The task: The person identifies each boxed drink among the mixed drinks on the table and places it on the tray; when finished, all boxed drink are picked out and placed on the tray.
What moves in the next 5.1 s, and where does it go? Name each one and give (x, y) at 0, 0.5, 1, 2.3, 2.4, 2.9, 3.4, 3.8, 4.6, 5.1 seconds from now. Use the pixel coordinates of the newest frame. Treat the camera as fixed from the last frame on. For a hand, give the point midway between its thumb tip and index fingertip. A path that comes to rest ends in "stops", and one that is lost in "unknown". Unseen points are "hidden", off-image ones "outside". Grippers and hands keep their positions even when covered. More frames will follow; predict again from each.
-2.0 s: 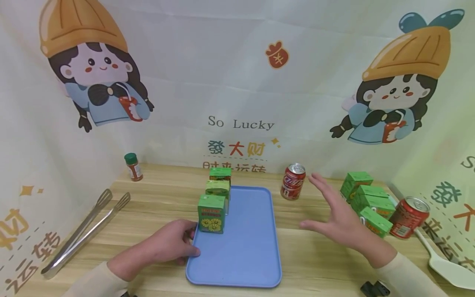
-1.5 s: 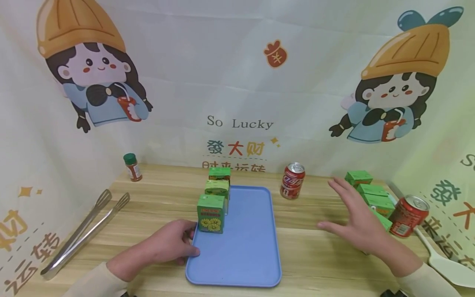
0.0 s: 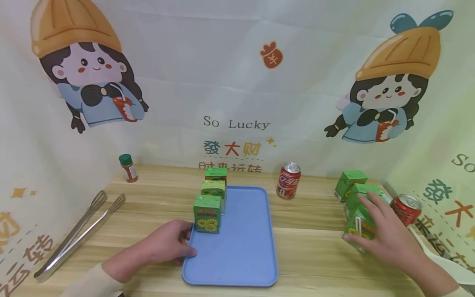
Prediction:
green drink carton with straw: (360, 230) (360, 230) (361, 229) (362, 228) (361, 228) (361, 228) (346, 227) (313, 211) (268, 193) (256, 188)
right hand: (337, 210) (343, 212) (343, 209) (344, 209) (343, 210) (345, 209) (329, 208) (297, 196) (254, 180) (243, 177)

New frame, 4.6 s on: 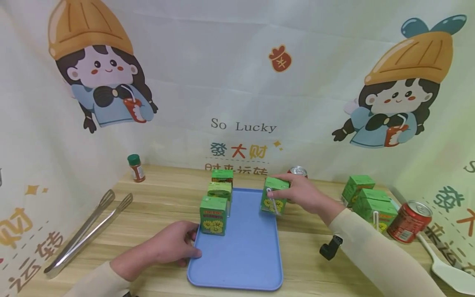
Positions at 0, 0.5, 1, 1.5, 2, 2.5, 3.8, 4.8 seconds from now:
green drink carton with straw: (275, 196) (263, 191) (258, 189) stops
right hand: (260, 183) (249, 179) (245, 177) (243, 174) (244, 174) (241, 173) (266, 172) (312, 191)

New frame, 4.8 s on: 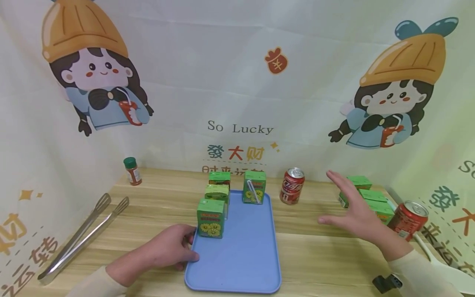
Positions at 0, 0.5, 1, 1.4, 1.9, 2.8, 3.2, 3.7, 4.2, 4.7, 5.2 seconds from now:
green drink carton with straw: (380, 211) (380, 211) (380, 211) (380, 211) (371, 219) (369, 221) (370, 220) (368, 219) (366, 218) (366, 217) (362, 219)
right hand: (309, 192) (332, 195) (343, 202) (346, 206) (350, 205) (352, 203) (355, 203) (354, 206) (352, 207) (348, 206) (346, 207)

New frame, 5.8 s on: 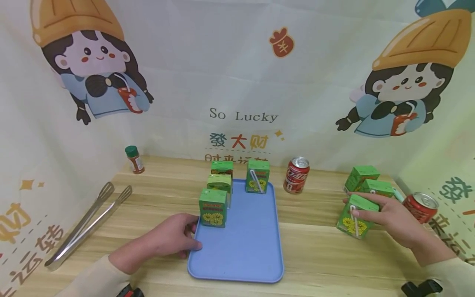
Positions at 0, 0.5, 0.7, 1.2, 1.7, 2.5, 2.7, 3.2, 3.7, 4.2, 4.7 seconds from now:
green drink carton with straw: (357, 216) (327, 206) (315, 202) (289, 196) (268, 194) (256, 191) stops
right hand: (336, 197) (308, 190) (297, 187) (271, 184) (252, 181) (242, 178) (242, 178) (243, 178) (243, 176) (246, 170) (249, 165)

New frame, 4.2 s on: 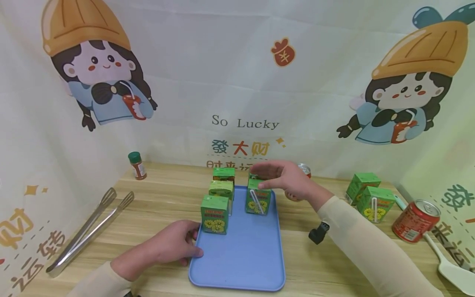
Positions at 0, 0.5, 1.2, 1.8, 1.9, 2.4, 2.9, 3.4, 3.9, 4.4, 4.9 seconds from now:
right hand: (248, 175) (251, 171) (263, 178) (297, 189) (303, 190) (332, 187) (345, 187) (350, 188) (348, 188) stops

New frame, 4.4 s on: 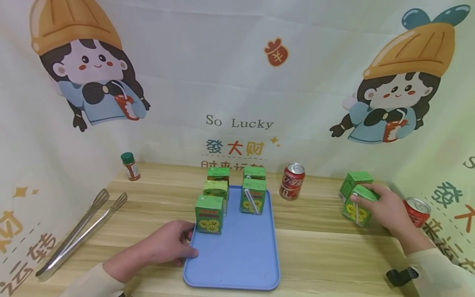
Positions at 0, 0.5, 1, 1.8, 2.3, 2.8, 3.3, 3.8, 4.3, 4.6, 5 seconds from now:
green drink carton with straw: (360, 205) (358, 205) (358, 206) (347, 207) (329, 210) (306, 209) (283, 210) (264, 213) (255, 211) stops
right hand: (342, 187) (340, 185) (339, 186) (328, 187) (309, 190) (287, 193) (264, 195) (247, 197) (238, 196) stops

